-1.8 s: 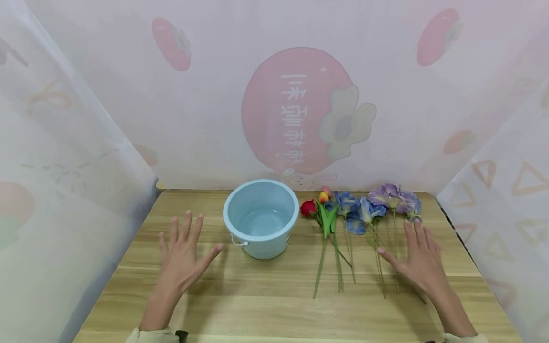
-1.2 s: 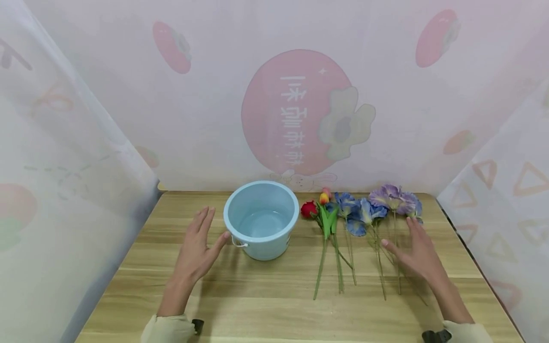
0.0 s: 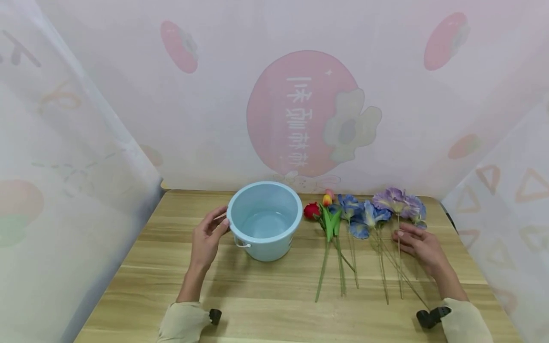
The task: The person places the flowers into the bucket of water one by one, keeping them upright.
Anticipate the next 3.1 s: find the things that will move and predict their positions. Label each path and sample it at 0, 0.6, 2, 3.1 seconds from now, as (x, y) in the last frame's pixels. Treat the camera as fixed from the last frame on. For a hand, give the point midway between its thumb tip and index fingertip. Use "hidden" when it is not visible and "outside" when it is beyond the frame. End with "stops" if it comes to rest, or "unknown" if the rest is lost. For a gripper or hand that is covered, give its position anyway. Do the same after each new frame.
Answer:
purple iris flower: (395, 202) (400, 198) (373, 157) (331, 136)
right hand: (387, 227) (387, 225) (356, 193) (316, 174)

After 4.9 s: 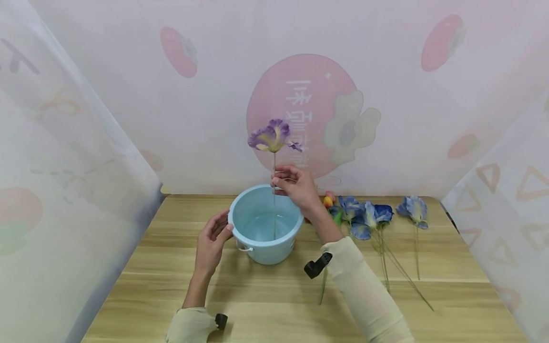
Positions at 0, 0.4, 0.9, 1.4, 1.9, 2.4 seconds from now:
purple iris flower: (274, 139) (260, 155) (250, 166) (247, 174) stops
right hand: (264, 175) (256, 186) (248, 195) (247, 203) (247, 203) (254, 201)

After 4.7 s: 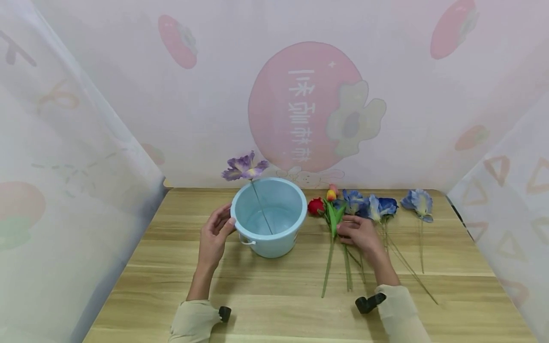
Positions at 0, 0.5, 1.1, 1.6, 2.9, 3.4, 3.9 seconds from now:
yellow-orange tulip: (333, 217) (331, 218) (330, 213) (329, 208) (312, 155) (303, 139) (300, 129)
right hand: (329, 221) (324, 223) (326, 222) (326, 214) (308, 169) (298, 153) (292, 143)

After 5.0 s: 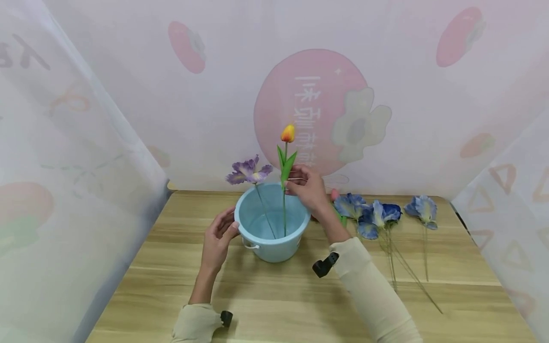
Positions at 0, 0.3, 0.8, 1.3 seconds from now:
yellow-orange tulip: (285, 168) (280, 173) (275, 177) (267, 182)
right hand: (275, 176) (271, 181) (266, 184) (274, 181)

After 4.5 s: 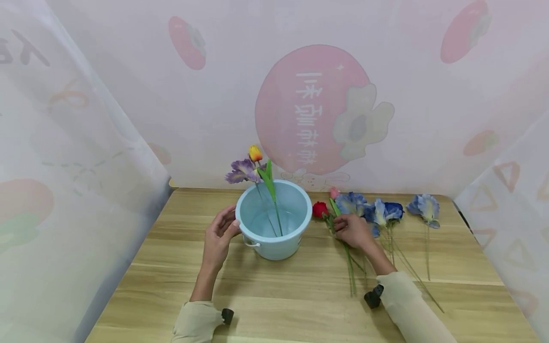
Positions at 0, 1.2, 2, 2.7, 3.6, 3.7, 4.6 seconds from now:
red rose: (321, 211) (346, 171) (348, 156) (340, 144) (317, 129) (317, 130) (285, 153)
pink tulip: (337, 209) (337, 207) (337, 206) (331, 222) stops
right hand: (322, 228) (334, 197) (334, 186) (329, 178) (302, 163) (300, 162) (278, 180)

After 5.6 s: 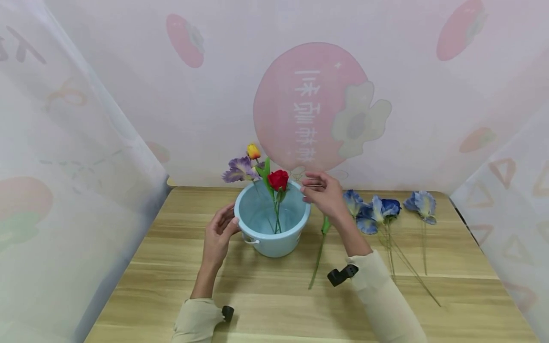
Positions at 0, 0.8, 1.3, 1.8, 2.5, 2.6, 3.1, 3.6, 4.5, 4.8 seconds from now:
blue iris flower: (375, 213) (375, 213) (375, 213) (375, 213) (375, 213) (375, 213) (375, 213) (375, 213) (379, 172) (366, 155)
right hand: (292, 181) (329, 191) (348, 201) (375, 211) (385, 231) (385, 233) (383, 240) (384, 240) (371, 208) (355, 193)

